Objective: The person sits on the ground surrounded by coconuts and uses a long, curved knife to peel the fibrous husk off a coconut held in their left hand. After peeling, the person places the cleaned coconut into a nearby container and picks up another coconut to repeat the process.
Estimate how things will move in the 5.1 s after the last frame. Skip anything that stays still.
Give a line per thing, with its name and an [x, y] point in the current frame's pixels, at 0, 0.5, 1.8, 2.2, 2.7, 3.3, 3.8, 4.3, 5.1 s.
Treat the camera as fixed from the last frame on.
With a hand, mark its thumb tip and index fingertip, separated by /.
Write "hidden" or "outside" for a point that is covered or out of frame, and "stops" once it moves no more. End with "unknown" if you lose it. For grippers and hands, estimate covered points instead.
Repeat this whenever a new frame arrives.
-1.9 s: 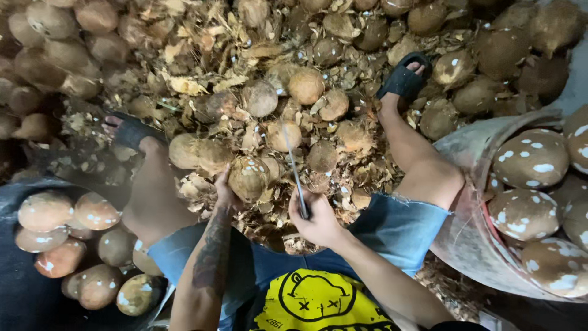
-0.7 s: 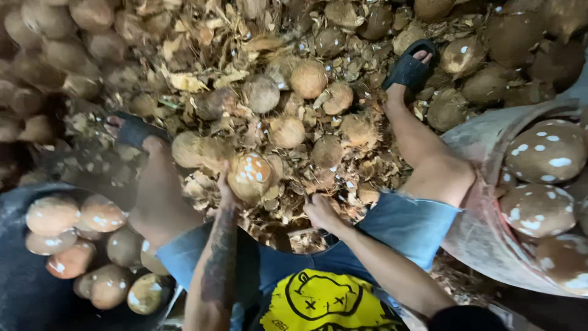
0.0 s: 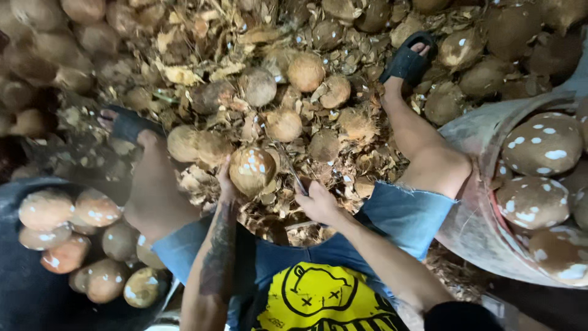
partly shelled brown coconut: [252, 170] [254, 169] [251, 166] [253, 169] [252, 171] [251, 169] [254, 158] [258, 166] [257, 175]
long curved knife: [293, 175] [289, 183] [297, 191] [284, 187] [313, 181] [309, 189] [301, 178] [290, 182] [301, 177]

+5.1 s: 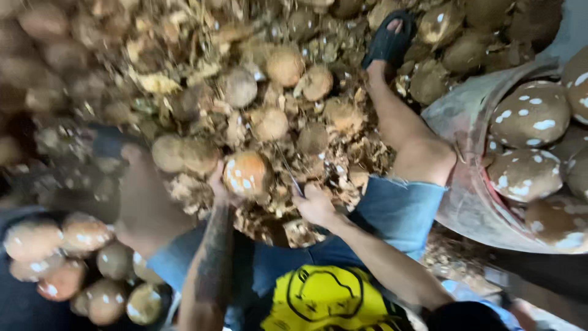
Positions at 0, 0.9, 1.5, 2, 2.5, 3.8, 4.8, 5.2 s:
long curved knife: [290, 173] [274, 184] [287, 182] [268, 199] [280, 202] [304, 169] [282, 167] [301, 196]
left hand: [223, 164]/[242, 159] [229, 165]/[241, 161] [238, 173]/[248, 170] [238, 171]/[248, 166] [237, 174]/[247, 171] [229, 160]/[243, 158] [231, 162]/[241, 155] [223, 160]/[241, 157]
right hand: [294, 210]/[296, 210] [300, 213]/[292, 200] [300, 211]/[299, 204] [305, 229]/[292, 205] [303, 225]/[295, 215] [284, 214]/[295, 223] [291, 206]/[298, 207] [294, 208]/[300, 212]

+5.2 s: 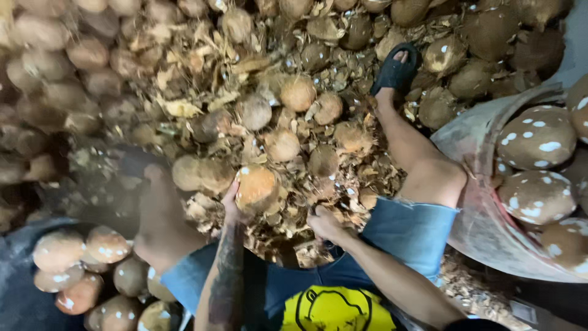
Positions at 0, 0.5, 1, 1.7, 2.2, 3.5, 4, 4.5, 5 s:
long curved knife: [310, 211] [313, 205] [294, 192] [315, 200] [319, 199] [299, 173] [300, 202] [314, 210] [294, 202]
left hand: [236, 176]/[253, 173] [240, 179]/[252, 176] [244, 183]/[254, 178] [247, 189]/[259, 176] [247, 189]/[260, 178] [238, 180]/[249, 186] [247, 181]/[251, 175] [238, 179]/[250, 174] [247, 178]/[252, 171]
right hand: [302, 223]/[308, 228] [309, 216]/[315, 225] [304, 225]/[309, 223] [308, 216]/[312, 216] [313, 218]/[319, 218] [311, 219]/[312, 219] [304, 230]/[303, 230] [306, 215]/[309, 226] [285, 220]/[295, 215]

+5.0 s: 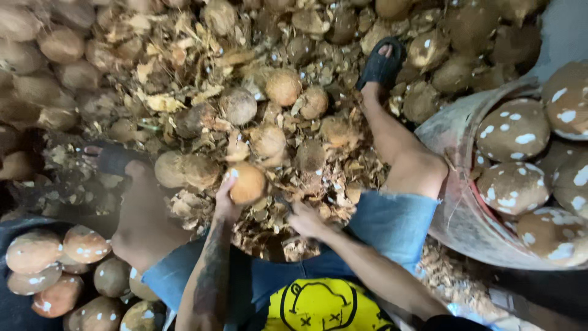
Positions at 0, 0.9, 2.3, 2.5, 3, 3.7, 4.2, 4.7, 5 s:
long curved knife: [284, 200] [291, 176] [300, 193] [285, 184] [285, 183] [276, 199] [313, 205] [306, 199] [283, 199]
right hand: [275, 219]/[285, 214] [297, 223]/[299, 221] [304, 215]/[304, 217] [293, 226]/[296, 220] [290, 229]/[292, 227] [282, 237]/[285, 235] [281, 219]/[281, 208] [287, 226]/[289, 221] [291, 226]/[299, 230]

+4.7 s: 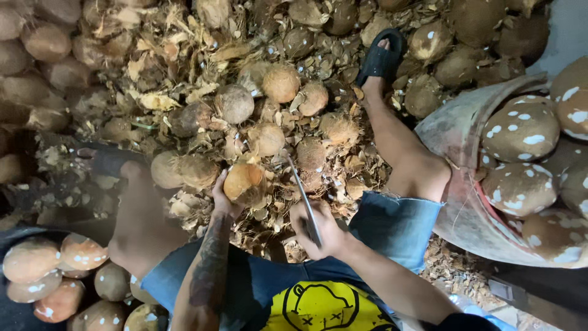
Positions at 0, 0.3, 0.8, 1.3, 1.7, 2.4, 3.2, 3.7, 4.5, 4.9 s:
long curved knife: [304, 200] [281, 199] [287, 184] [287, 201] [273, 194] [294, 213] [286, 176] [284, 176] [275, 204] [296, 188]
left hand: [228, 173]/[240, 171] [227, 171]/[240, 169] [234, 172]/[245, 172] [239, 178]/[236, 164] [232, 172]/[235, 168] [228, 172]/[234, 166] [229, 174]/[240, 171] [228, 173]/[238, 171] [232, 180]/[236, 168] [231, 177]/[241, 173]
right hand: [285, 228]/[287, 223] [290, 226]/[297, 229] [282, 202]/[283, 224] [285, 228]/[291, 230] [286, 225]/[284, 220] [284, 229]/[291, 229] [291, 221]/[291, 218] [289, 218]/[291, 216] [279, 228]/[283, 225] [289, 227]/[288, 231]

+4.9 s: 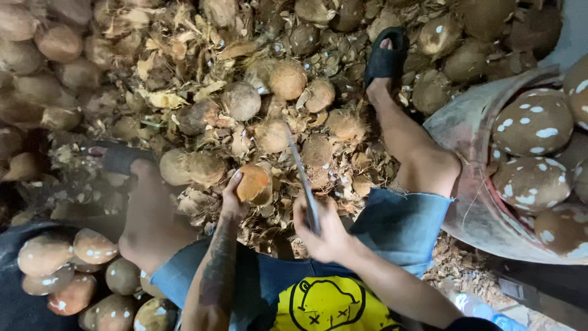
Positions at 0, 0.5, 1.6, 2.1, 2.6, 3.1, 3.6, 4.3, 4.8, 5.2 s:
partly shelled brown coconut: [254, 185] [243, 175] [250, 177] [249, 176] [253, 181] [251, 183] [250, 182] [252, 183] [254, 182] [243, 177]
long curved knife: [303, 182] [286, 175] [280, 195] [278, 195] [293, 204] [301, 190] [288, 177] [302, 188] [297, 200] [286, 175]
left hand: [239, 172]/[249, 168] [223, 171]/[235, 165] [235, 171]/[243, 167] [235, 172]/[240, 168] [235, 168]/[248, 167] [231, 170]/[247, 167] [226, 172]/[243, 168] [230, 173]/[246, 170] [232, 172]/[247, 170] [219, 170]/[237, 162]
right hand: [296, 221]/[295, 225] [287, 220]/[290, 222] [283, 222]/[292, 229] [284, 229]/[281, 205] [295, 224]/[296, 224] [293, 230]/[291, 230] [293, 225]/[294, 224] [292, 229]/[290, 222] [292, 226]/[293, 230] [291, 217]/[301, 219]

